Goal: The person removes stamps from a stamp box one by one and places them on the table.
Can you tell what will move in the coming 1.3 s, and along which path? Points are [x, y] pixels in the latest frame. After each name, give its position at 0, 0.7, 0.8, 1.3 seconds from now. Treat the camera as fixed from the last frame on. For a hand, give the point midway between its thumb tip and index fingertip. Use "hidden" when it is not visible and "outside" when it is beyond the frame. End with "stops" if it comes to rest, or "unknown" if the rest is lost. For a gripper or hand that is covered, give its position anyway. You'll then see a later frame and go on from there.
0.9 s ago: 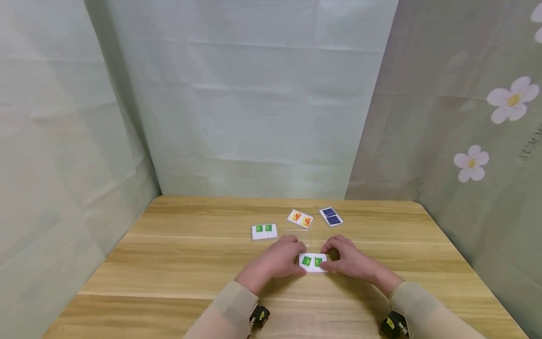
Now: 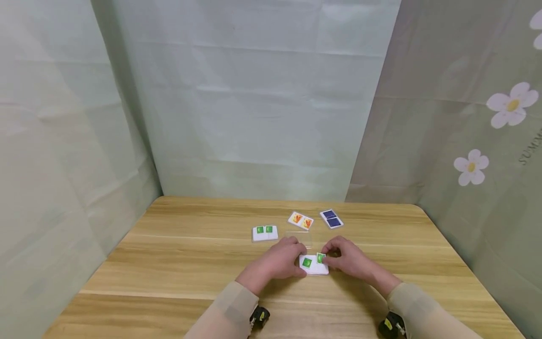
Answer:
green stamp: [321, 258] [331, 249] [336, 248] [353, 239]
right hand: [313, 259] [324, 249] [328, 246] [345, 236]

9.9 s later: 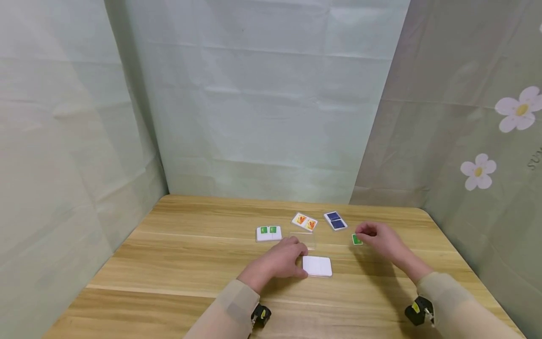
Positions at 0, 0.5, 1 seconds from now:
green stamp: [357, 239] [370, 237] [374, 236]
right hand: [348, 236] [361, 233] [365, 233]

